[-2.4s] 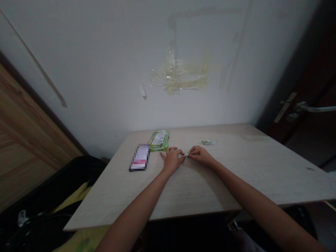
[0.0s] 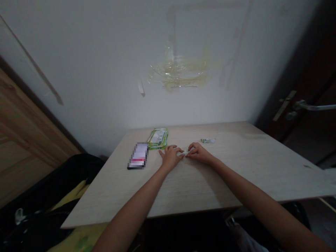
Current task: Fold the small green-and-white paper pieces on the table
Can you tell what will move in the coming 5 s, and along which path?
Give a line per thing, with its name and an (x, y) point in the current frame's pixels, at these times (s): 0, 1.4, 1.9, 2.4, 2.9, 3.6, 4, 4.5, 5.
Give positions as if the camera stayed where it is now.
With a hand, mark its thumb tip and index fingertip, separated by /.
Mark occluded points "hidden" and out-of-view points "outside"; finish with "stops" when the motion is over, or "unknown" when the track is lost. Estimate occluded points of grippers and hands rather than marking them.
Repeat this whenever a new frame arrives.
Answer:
left hand: (184, 155)/(183, 153) (184, 154)/(183, 153) (183, 152)/(183, 151) (184, 151)/(183, 150) (183, 151)/(183, 151) (182, 150)/(182, 150) (179, 149)/(180, 149) (178, 151)/(179, 150) (182, 152)/(183, 148)
right hand: (187, 157)/(187, 157) (188, 155)/(187, 150) (188, 151)/(187, 150) (188, 151)/(187, 150) (187, 151)/(187, 152) (189, 149)/(188, 149) stops

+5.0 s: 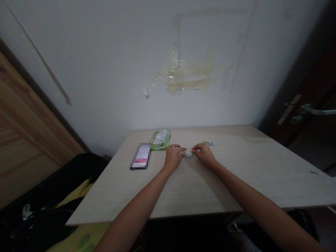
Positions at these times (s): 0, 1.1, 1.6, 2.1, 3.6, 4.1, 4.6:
left hand: (185, 153)/(186, 150) (185, 154)/(182, 152) (184, 153)/(181, 153) (184, 154)/(180, 153) (186, 156)/(183, 158) (187, 157)/(187, 156) (190, 160)/(189, 157)

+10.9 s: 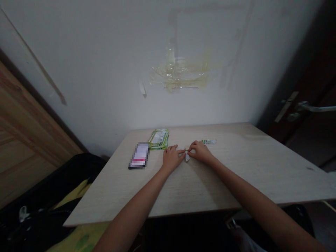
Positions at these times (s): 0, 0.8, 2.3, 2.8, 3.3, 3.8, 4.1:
right hand: (188, 153)/(189, 152) (189, 158)/(188, 152) (189, 159)/(187, 151) (189, 156)/(187, 152) (190, 160)/(187, 151) (190, 157)/(188, 152) (191, 155)/(189, 155)

